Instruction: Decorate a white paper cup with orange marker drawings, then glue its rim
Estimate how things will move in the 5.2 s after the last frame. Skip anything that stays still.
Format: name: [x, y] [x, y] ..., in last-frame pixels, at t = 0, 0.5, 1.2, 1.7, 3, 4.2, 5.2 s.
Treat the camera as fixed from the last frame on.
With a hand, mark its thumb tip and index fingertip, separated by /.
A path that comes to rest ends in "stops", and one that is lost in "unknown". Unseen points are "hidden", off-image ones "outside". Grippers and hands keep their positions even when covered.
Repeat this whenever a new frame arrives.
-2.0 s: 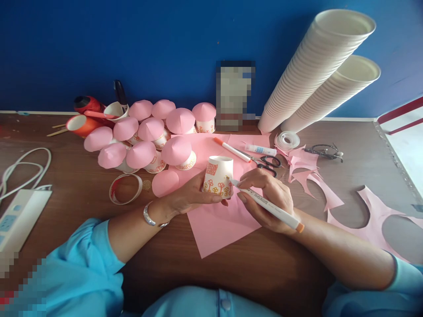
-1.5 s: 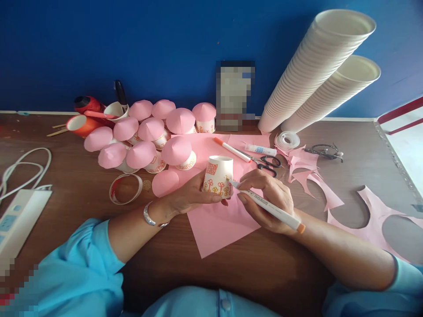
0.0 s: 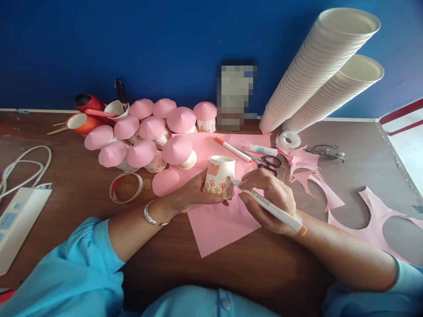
white marker with orange end: [269, 207] [268, 206] [268, 206] [267, 206] [267, 207] [268, 203] [251, 181]
left hand: [226, 201]/[233, 181] [226, 200]/[233, 182] [226, 201]/[232, 180] [225, 201]/[232, 182] [225, 198]/[232, 182] [225, 197]/[231, 184] [224, 202]/[234, 173]
right hand: [243, 192]/[241, 192] [242, 192]/[241, 191] [241, 192]/[241, 191] [241, 194]/[239, 192] [242, 194]/[240, 194] [244, 189]/[241, 190] [224, 204]/[232, 169]

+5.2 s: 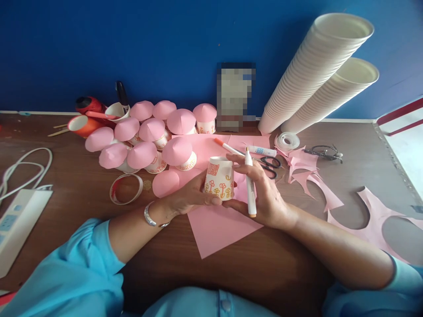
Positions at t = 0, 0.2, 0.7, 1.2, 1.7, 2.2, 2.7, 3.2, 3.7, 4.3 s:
white paper cup with flower drawings: [219, 178] [222, 178] [225, 176] [228, 172] [228, 175] [218, 170] [219, 172] stops
white marker with orange end: [251, 182] [256, 182] [256, 184] [257, 179] [258, 180] [277, 189] [270, 204] [265, 206] stops
left hand: [223, 203]/[234, 174] [215, 197]/[235, 174] [222, 194]/[228, 167] [218, 199]/[224, 161] [213, 184]/[233, 175] [221, 188]/[229, 171] [227, 192]/[228, 171] [229, 196]/[230, 173] stops
right hand: [224, 205]/[231, 170] [226, 202]/[239, 169] [226, 199]/[240, 167] [227, 195]/[241, 161] [228, 195]/[246, 163] [254, 199]/[255, 165] [247, 197]/[245, 191] [245, 194]/[242, 192] stops

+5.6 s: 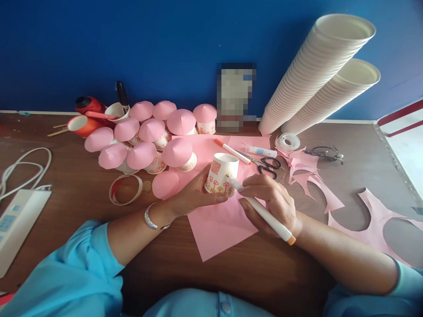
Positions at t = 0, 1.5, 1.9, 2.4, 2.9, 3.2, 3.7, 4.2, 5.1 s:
white marker with orange end: [261, 210] [260, 209] [260, 209] [260, 209] [260, 209] [260, 209] [261, 206] [260, 205] [265, 178]
right hand: [244, 198]/[239, 195] [242, 196]/[236, 192] [242, 197]/[236, 193] [242, 197]/[236, 193] [241, 197]/[237, 194] [241, 197]/[237, 194] [243, 193]/[239, 191] [245, 193]/[239, 190] [235, 191]/[246, 166]

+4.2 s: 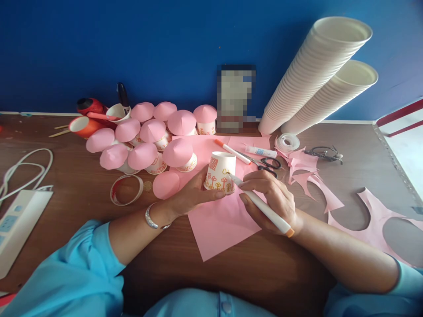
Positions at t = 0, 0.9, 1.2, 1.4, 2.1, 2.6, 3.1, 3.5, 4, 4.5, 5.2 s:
white marker with orange end: [260, 204] [265, 178] [255, 177] [256, 178] [252, 177] [249, 177] [253, 175] [267, 193] [252, 219] [250, 216] [248, 216]
left hand: [229, 193]/[230, 175] [226, 192]/[232, 166] [219, 194]/[232, 175] [220, 199]/[230, 168] [228, 201]/[232, 165] [232, 203]/[233, 167] [225, 192]/[225, 167] [232, 196]/[227, 172] [237, 201]/[226, 174] [239, 204]/[226, 176] [239, 203]/[228, 185]
right hand: [245, 193]/[239, 189] [235, 191]/[246, 166] [225, 202]/[238, 164] [228, 196]/[238, 167] [232, 191]/[234, 166] [233, 187]/[233, 164] [235, 186]/[240, 161] [254, 192]/[242, 170] [238, 208]/[231, 201] [237, 205]/[230, 197] [235, 207]/[226, 198]

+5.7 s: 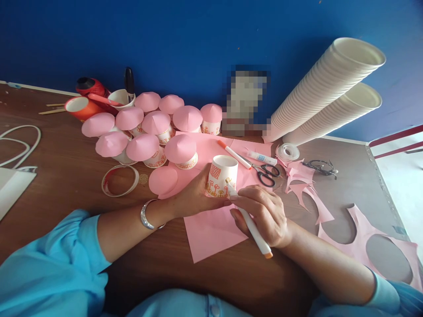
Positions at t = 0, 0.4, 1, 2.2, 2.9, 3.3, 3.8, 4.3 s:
left hand: [241, 208]/[229, 188] [238, 208]/[227, 188] [238, 208]/[228, 185] [239, 209]/[228, 185] [239, 210]/[228, 186] [236, 209]/[228, 182] [239, 208]/[229, 184] [235, 199]/[228, 174]
right hand: [235, 208]/[230, 202] [235, 207]/[231, 200] [235, 205]/[231, 200] [236, 207]/[230, 201] [236, 205]/[230, 198] [234, 204]/[230, 200] [236, 209]/[231, 203] [236, 217]/[231, 207]

